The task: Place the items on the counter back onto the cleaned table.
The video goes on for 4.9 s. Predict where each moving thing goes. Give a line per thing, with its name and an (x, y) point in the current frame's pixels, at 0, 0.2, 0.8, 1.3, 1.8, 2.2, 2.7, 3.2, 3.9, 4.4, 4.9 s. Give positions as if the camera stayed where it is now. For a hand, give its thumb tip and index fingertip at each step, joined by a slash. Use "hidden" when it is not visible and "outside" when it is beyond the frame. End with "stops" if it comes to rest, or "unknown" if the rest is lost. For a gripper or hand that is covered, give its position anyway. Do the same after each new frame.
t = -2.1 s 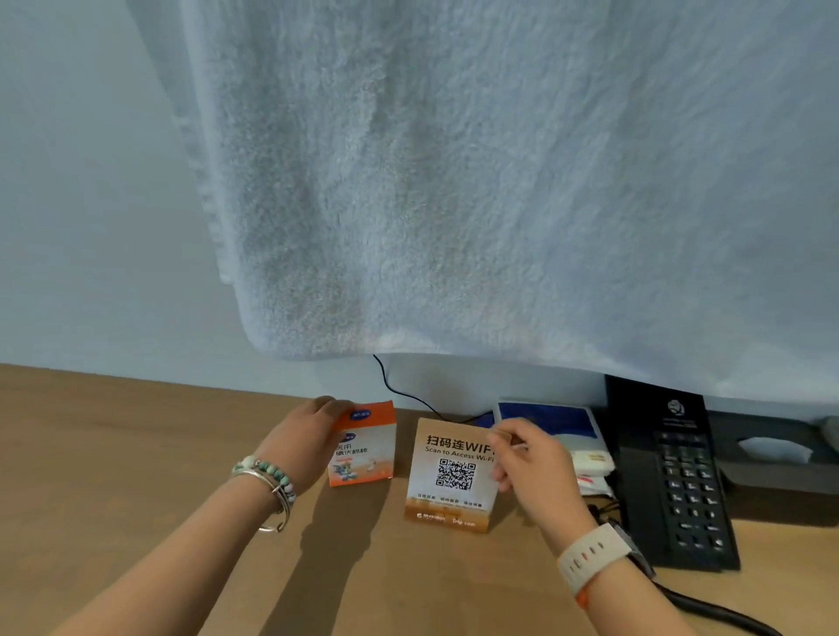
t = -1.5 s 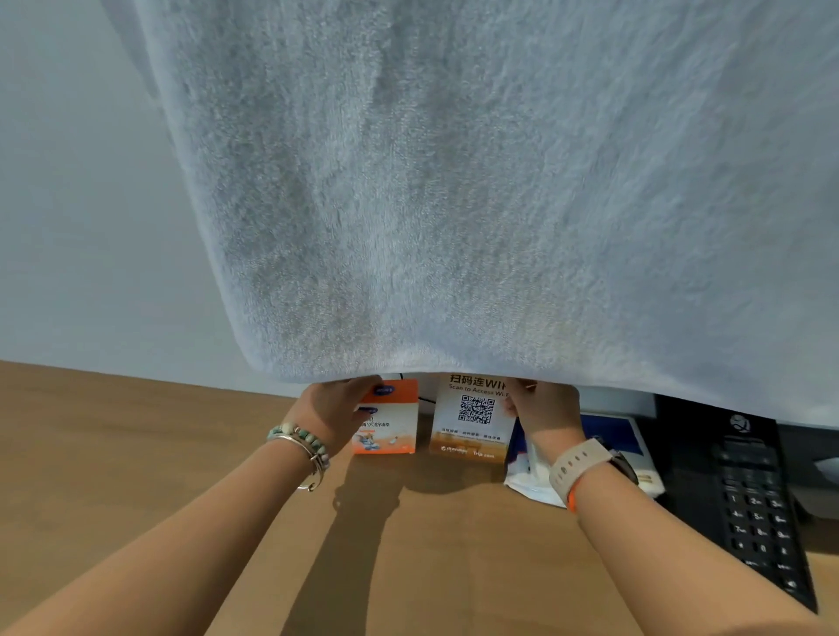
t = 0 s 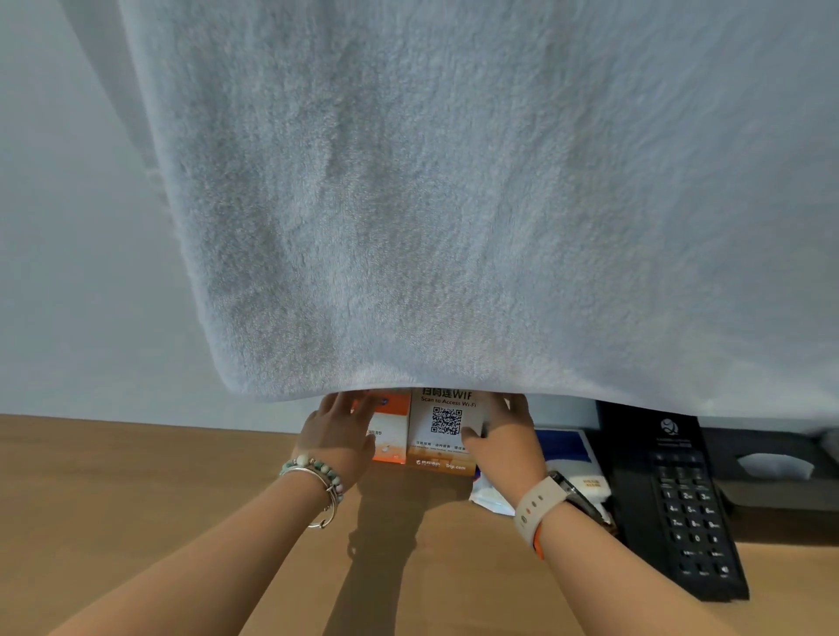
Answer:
left hand: (374, 428)/(381, 384) (378, 436)/(387, 390) (193, 533)/(208, 468) outside unknown
right hand: (462, 424)/(473, 393) (464, 445)/(468, 402) (263, 516)/(265, 461) outside unknown

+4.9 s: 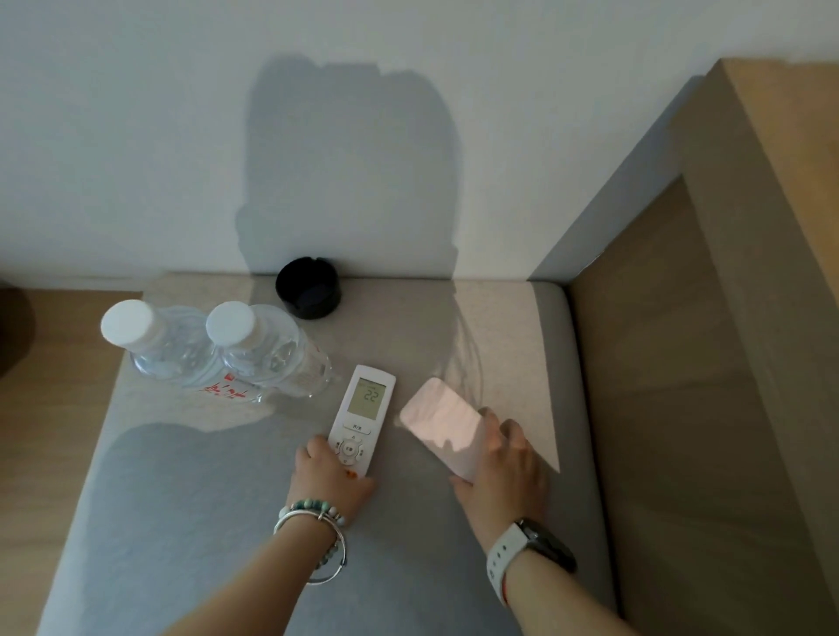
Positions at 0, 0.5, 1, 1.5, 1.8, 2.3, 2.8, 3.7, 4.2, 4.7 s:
pink power bank: (452, 430) (474, 477) hidden hidden hidden hidden hidden hidden hidden hidden
left hand: (362, 478)/(330, 448) (366, 500)/(324, 457) unknown
right hand: (444, 476)/(477, 411) (441, 514)/(506, 479) unknown

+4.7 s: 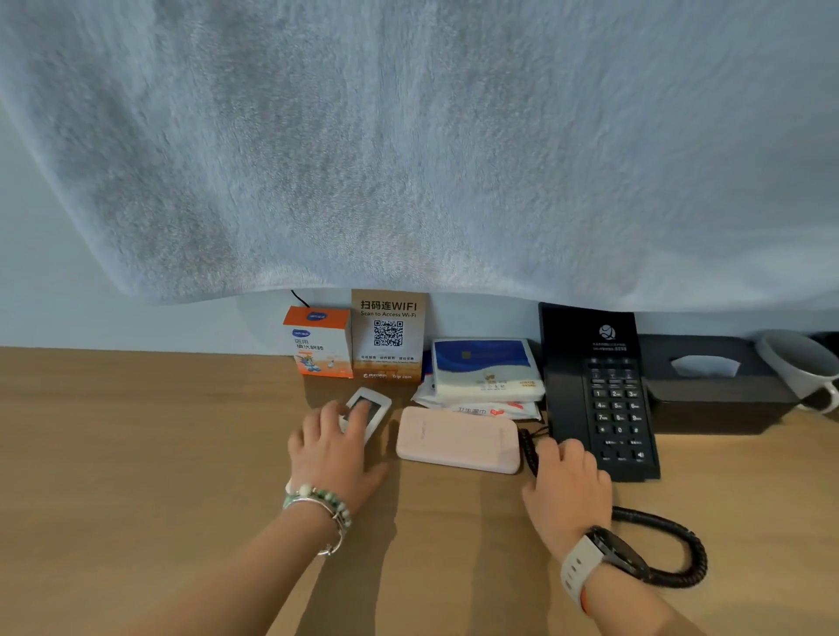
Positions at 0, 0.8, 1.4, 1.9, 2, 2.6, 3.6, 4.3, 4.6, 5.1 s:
white remote control: (354, 422) (340, 447) (340, 447) (340, 447) (345, 440) (353, 401) (352, 392) hidden hidden hidden
pink power bank: (459, 441) (472, 443) (489, 445) (488, 443) (489, 443) (485, 439) (506, 448) hidden hidden hidden
black coiled telephone cord: (649, 527) (577, 562) (579, 544) (643, 541) (643, 541) (643, 541) (643, 541) hidden hidden hidden
left hand: (390, 451)/(365, 393) (460, 490)/(471, 434) (468, 479)/(482, 432) (427, 457)/(436, 414) (385, 442)/(384, 394) (337, 402)/(358, 370) (322, 408)/(326, 364) outside unknown
right hand: (526, 467)/(533, 440) (577, 425)/(579, 419) (560, 434)/(560, 432) (491, 463)/(480, 428) (470, 466)/(457, 424) (450, 452)/(446, 412) (370, 405)/(371, 363) outside unknown

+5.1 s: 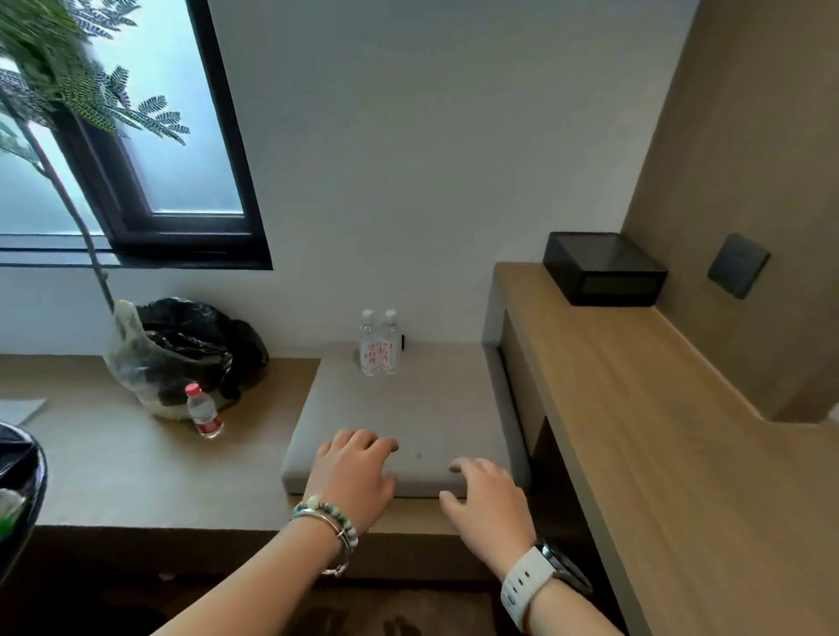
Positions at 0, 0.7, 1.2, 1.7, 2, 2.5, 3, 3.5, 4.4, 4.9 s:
black round ashtray: (400, 344) (400, 344) (400, 344) (400, 344) (393, 344) (417, 367) (427, 323) (569, 395) hidden hidden
left hand: (400, 456)/(404, 424) (375, 327)/(377, 317) (370, 328)/(366, 325) (374, 347)/(371, 349) (375, 355)/(374, 356) (384, 355)/(382, 357) (406, 311)/(409, 315) (556, 364)/(554, 363) unknown
right hand: (438, 479)/(442, 451) (404, 338)/(407, 335) (413, 331)/(414, 331) (407, 347)/(405, 342) (394, 351)/(396, 342) (418, 362)/(418, 363) (423, 329)/(427, 318) (546, 394)/(566, 392) unknown

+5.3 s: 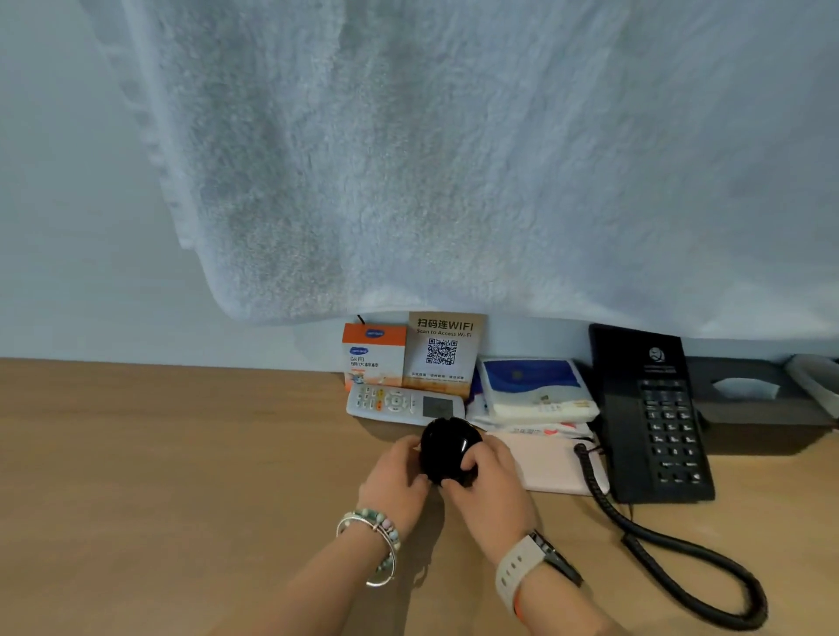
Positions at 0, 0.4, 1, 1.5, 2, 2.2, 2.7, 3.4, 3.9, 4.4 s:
left hand: (422, 474)/(421, 434) (420, 465)/(420, 427) outside unknown
right hand: (445, 473)/(462, 464) (436, 463)/(457, 432) outside unknown

